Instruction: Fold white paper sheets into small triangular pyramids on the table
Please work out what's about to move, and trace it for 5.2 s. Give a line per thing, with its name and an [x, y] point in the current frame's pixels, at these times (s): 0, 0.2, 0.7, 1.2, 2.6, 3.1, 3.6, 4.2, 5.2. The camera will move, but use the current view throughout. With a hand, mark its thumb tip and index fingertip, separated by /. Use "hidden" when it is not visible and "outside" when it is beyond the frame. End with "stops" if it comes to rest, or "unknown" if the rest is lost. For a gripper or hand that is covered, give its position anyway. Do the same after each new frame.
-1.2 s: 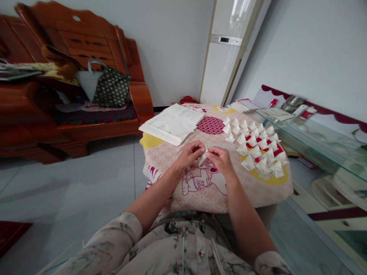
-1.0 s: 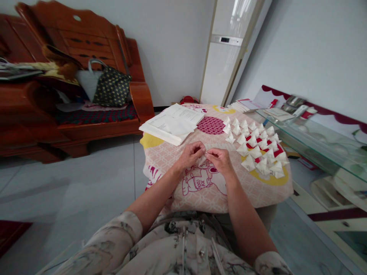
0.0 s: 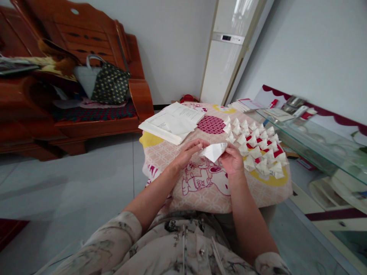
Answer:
small folded white paper: [214, 151] [216, 151] [206, 149] [206, 151] [210, 152] [211, 153] [209, 154] [208, 155] [210, 152]
left hand: [202, 144]/[207, 147] [205, 152]/[208, 149] [200, 149]/[199, 147] [203, 153]/[206, 152] [212, 155]/[210, 149] [211, 154]/[211, 149] [211, 152]/[210, 152] [206, 152]/[207, 152] [206, 154]/[206, 156]
right hand: [225, 149]/[224, 150] [227, 148]/[225, 149] [217, 152]/[215, 148] [210, 153]/[208, 149] [214, 150]/[213, 150] [214, 149]/[214, 149] [213, 149]/[213, 150] [210, 152]/[213, 154] [211, 152]/[212, 153]

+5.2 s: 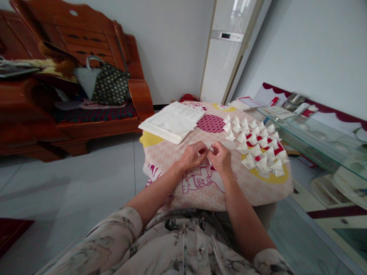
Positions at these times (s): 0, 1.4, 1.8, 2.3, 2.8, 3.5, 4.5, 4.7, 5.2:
small folded white paper: [209, 150] [207, 154] [205, 157] [206, 152] [206, 147] [201, 150] [204, 151] stops
left hand: [206, 153]/[206, 155] [209, 149]/[207, 152] [209, 148]/[205, 153] [206, 143]/[205, 146] [203, 139]/[202, 142] unknown
right hand: [211, 151]/[212, 151] [211, 148]/[211, 151] [210, 149]/[210, 152] [211, 147]/[212, 150] [213, 145]/[214, 147] [205, 152]/[206, 159] [208, 149]/[210, 155] stops

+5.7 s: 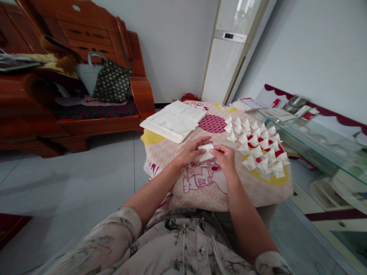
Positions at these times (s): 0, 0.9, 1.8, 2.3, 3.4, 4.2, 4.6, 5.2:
small folded white paper: [206, 152] [211, 155] [212, 157] [208, 156] [204, 151] [204, 150] [204, 150] [211, 151]
left hand: [207, 152]/[212, 138] [206, 154]/[204, 155] unknown

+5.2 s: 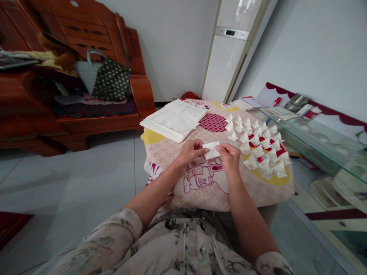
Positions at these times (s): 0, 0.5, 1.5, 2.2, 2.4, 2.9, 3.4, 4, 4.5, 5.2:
small folded white paper: [212, 150] [211, 149] [213, 149] [212, 148] [211, 151] [204, 150] [204, 150] [210, 152] stops
left hand: [210, 150]/[203, 152] [208, 145]/[202, 151] [214, 156]/[206, 159] [216, 157]/[210, 159] [211, 149]/[210, 147] [205, 144]/[200, 148] [204, 143]/[198, 147] [207, 146]/[201, 152] stops
right hand: [216, 146]/[215, 149] [217, 146]/[217, 150] [218, 146]/[218, 149] [218, 145]/[218, 149] [215, 147]/[216, 150] [209, 149]/[209, 155] [207, 150]/[208, 155] [213, 148]/[213, 152] [213, 147]/[213, 152] [210, 150]/[209, 153]

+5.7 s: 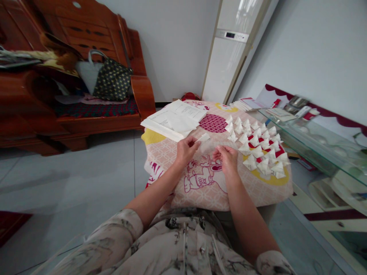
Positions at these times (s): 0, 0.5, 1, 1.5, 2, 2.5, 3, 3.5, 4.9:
small folded white paper: [204, 138] [212, 147] [203, 156] [207, 153] [209, 152] [210, 155] [212, 156] [210, 156] [209, 159]
left hand: [202, 142]/[199, 147] [209, 150]/[209, 150] [207, 147]/[201, 151] [206, 147]/[202, 150] [205, 144]/[206, 138] [207, 146]/[211, 145] [208, 163]/[207, 165] [207, 160]/[205, 163] [206, 153]/[204, 156]
right hand: [217, 145]/[216, 151] [214, 147]/[212, 150] [207, 153]/[207, 156] [211, 149]/[212, 154] [214, 156]/[215, 161] [209, 161]/[210, 163] [217, 159]/[217, 162] [214, 161]/[214, 162] [216, 158]/[218, 161]

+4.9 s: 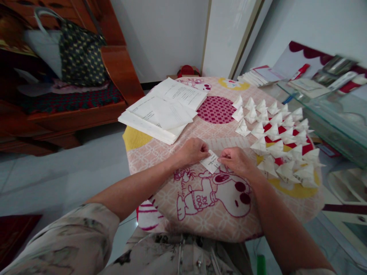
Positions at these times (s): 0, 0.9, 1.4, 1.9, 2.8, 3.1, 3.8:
right hand: [220, 159]/[223, 163] [222, 157]/[223, 162] [223, 159]/[224, 162] [209, 159]/[208, 160] [202, 158]/[207, 160] stops

